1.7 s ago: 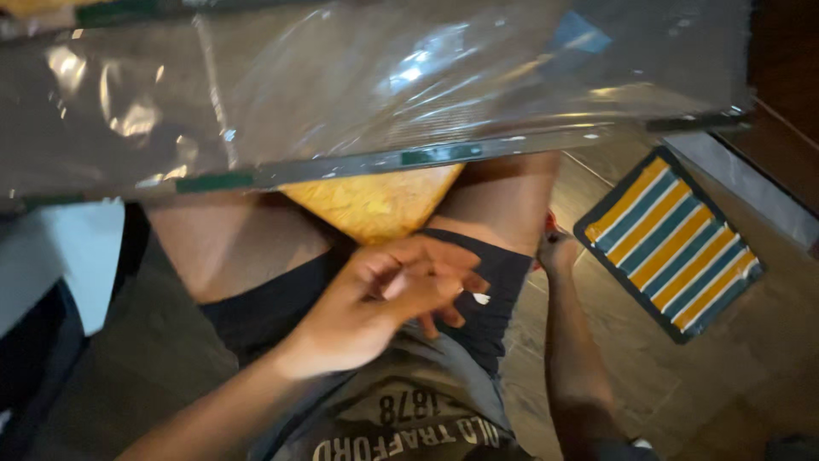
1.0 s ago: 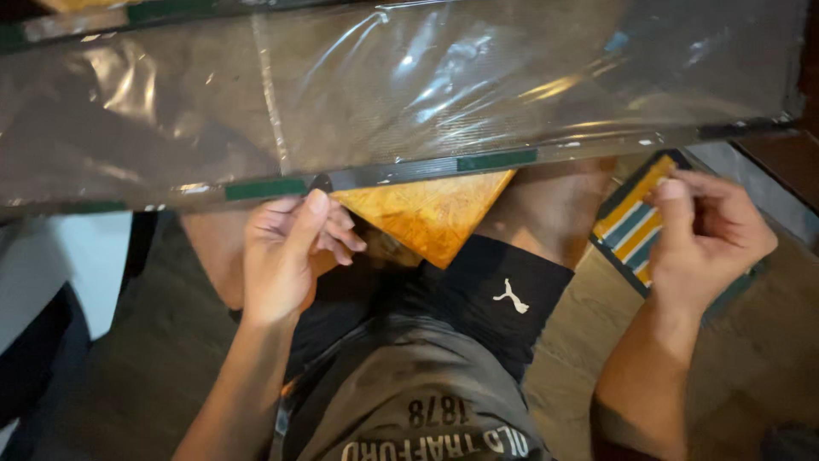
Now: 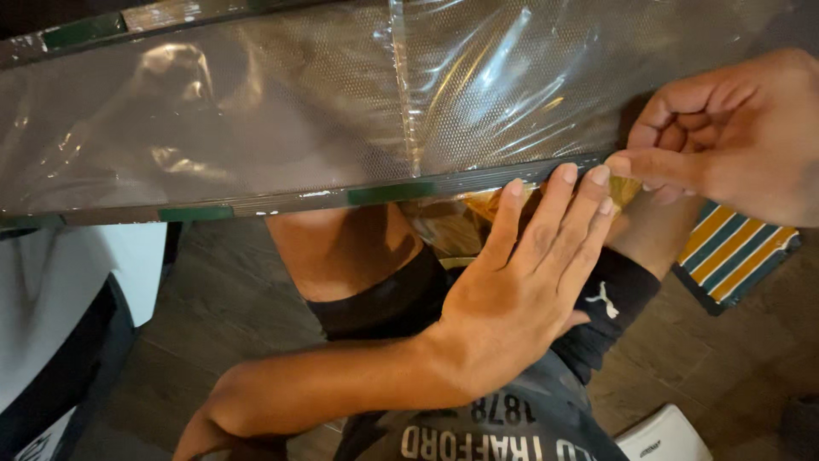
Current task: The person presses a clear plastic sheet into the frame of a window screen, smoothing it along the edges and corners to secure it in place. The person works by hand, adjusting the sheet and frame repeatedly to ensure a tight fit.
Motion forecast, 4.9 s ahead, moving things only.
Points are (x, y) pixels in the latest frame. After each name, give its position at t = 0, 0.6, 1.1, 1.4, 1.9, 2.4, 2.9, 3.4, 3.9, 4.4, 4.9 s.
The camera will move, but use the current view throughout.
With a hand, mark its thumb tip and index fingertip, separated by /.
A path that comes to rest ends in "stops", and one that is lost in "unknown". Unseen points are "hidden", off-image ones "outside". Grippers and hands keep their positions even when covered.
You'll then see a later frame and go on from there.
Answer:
window screen frame with clear plastic sheet: (429, 87) (443, 87) (445, 85) (444, 81) (442, 79) (445, 81) (447, 80) (449, 76) (443, 82) stops
left hand: (580, 318)/(601, 205) (582, 276)/(605, 206) (565, 289)/(588, 208) (574, 257)/(595, 196) (577, 252)/(587, 204) (572, 259)/(583, 207) (581, 251)/(586, 204) (580, 256)/(586, 206) (579, 253)/(584, 207) (586, 254)/(583, 210) (579, 257)/(586, 209)
right hand: (628, 157)/(636, 155) (636, 163)/(642, 166) (621, 168)/(645, 172) (607, 173)/(646, 183) (620, 169)/(626, 168) (620, 171)/(633, 167) (610, 176)/(639, 176) (614, 172)/(633, 174) (614, 170)/(640, 176) (622, 174)/(632, 167) (623, 168)/(636, 170)

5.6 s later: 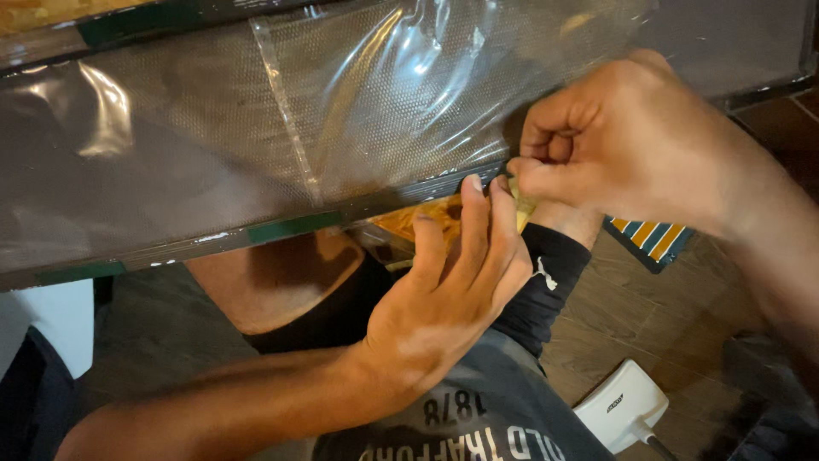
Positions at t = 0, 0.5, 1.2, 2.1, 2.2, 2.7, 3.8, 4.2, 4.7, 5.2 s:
right hand: (525, 171)/(536, 159) (530, 174)/(545, 166) (526, 179)/(538, 157) (539, 169)/(546, 157) (545, 175)/(544, 154) (529, 176)/(536, 155) (527, 176)/(537, 156) (520, 179)/(540, 169) (522, 192)/(539, 169) (530, 181)/(545, 159)

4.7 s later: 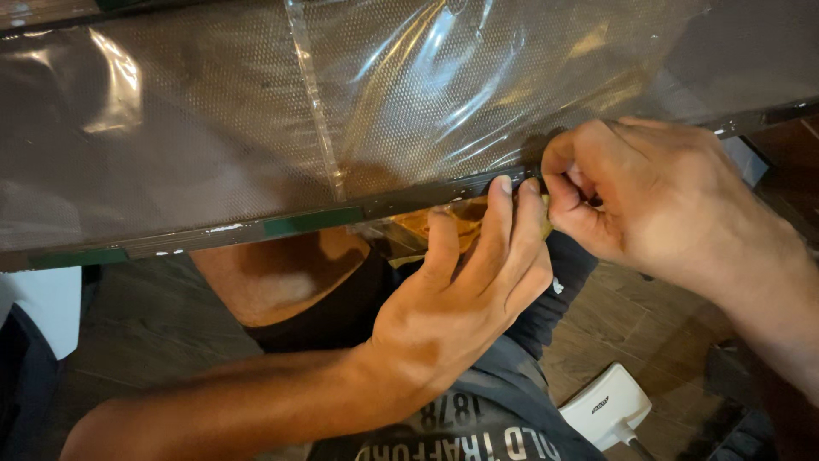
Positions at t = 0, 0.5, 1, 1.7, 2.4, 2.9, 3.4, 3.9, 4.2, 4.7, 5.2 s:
left hand: (517, 271)/(516, 221) (517, 271)/(518, 219) (501, 307)/(528, 218) (516, 290)/(524, 220) (512, 271)/(525, 217) (517, 267)/(520, 217) (517, 266)/(518, 218) (514, 266)/(519, 216) (525, 284)/(533, 224) (520, 290)/(535, 220) (519, 266)/(527, 214)
right hand: (545, 196)/(565, 173) (553, 184)/(572, 163) (551, 196)/(568, 170) (554, 187)/(566, 161) (554, 181)/(567, 162) (546, 184)/(568, 166) (554, 176)/(571, 164) (568, 174)/(585, 158) (560, 190)/(574, 166) (553, 180)/(573, 172) (562, 161)/(584, 150)

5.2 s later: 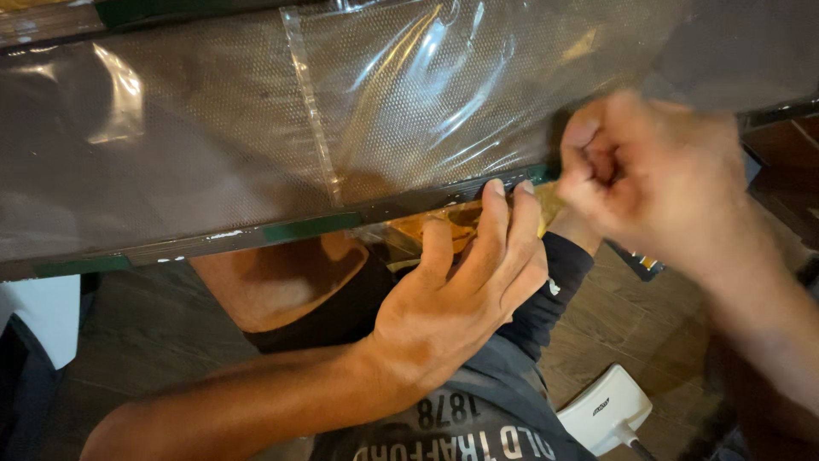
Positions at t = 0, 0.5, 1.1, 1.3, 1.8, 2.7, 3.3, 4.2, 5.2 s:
left hand: (513, 267)/(520, 217) (503, 313)/(520, 229) (516, 292)/(520, 229) (513, 291)/(521, 226) (514, 289)/(520, 222) (504, 301)/(524, 222) (503, 314)/(525, 230) (500, 309)/(526, 223) (503, 273)/(517, 218)
right hand: (552, 164)/(573, 153) (548, 196)/(563, 173) (539, 192)/(558, 173) (536, 193)/(560, 171) (559, 171)/(568, 147) (542, 179)/(554, 164) (536, 187)/(556, 168) (548, 168)/(566, 169) (538, 165)/(553, 156)

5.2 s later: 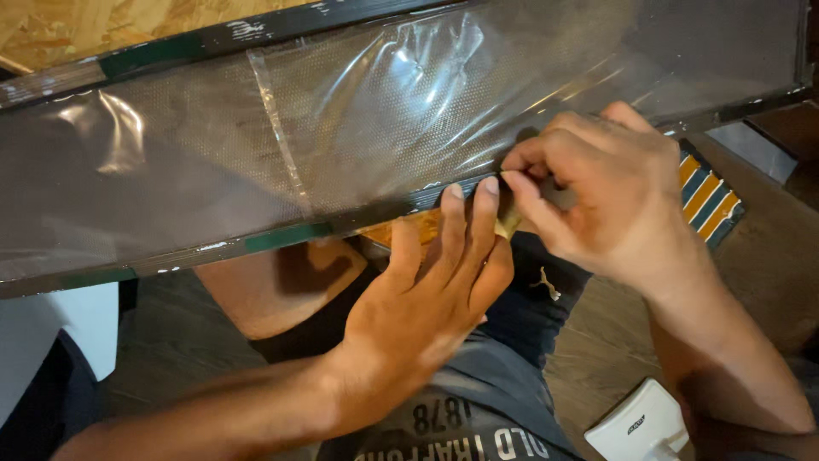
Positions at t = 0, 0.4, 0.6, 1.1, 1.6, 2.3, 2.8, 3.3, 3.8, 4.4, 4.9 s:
window screen frame with clear plastic sheet: (310, 128) (307, 130) (305, 128) (456, 111) (321, 101) (330, 145) (373, 125) (368, 65) (413, 71) (447, 45) (448, 50)
green tape backing strip: (509, 174) (684, 133) (798, 172) hidden hidden hidden hidden hidden hidden hidden hidden
left hand: (481, 276)/(488, 223) (473, 284)/(485, 230) (477, 329)/(478, 237) (482, 270)/(454, 211) (298, 264)/(299, 249) (240, 213)/(274, 217) (177, 240)/(203, 243) (189, 196)/(205, 198) (322, 219)/(346, 219) (381, 212)/(375, 206) (383, 217)/(365, 215)
right hand: (506, 171)/(518, 163) (700, 126)/(706, 132) outside/(811, 167) (554, 179)/(545, 196) (546, 189)/(531, 194) (559, 189)/(558, 179) (543, 187)/(539, 174) (633, 133)/(620, 142) (656, 202)/(650, 222) (386, 199)/(399, 188) (389, 195)/(398, 185)

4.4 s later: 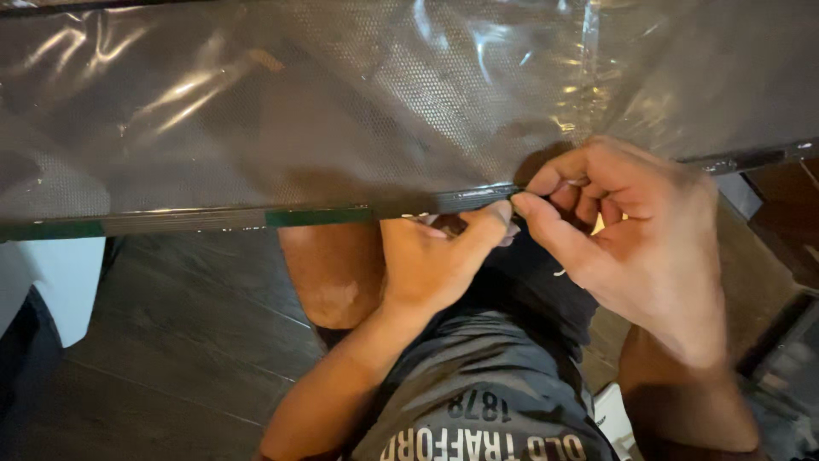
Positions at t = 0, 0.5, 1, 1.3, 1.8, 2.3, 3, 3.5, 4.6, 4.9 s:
left hand: (501, 206)/(497, 200) (504, 211)/(490, 207) (498, 209)/(485, 202) (498, 206)/(485, 202) (499, 203)/(490, 201) (496, 202)/(481, 203) stops
right hand: (528, 195)/(545, 186) (534, 192)/(543, 184) (523, 196)/(539, 185) (513, 196)/(536, 183) (527, 188)/(543, 179) (513, 192)/(533, 181) (524, 193)/(537, 184) (513, 198)/(532, 181) (520, 213)/(530, 187) (522, 214)/(532, 192)

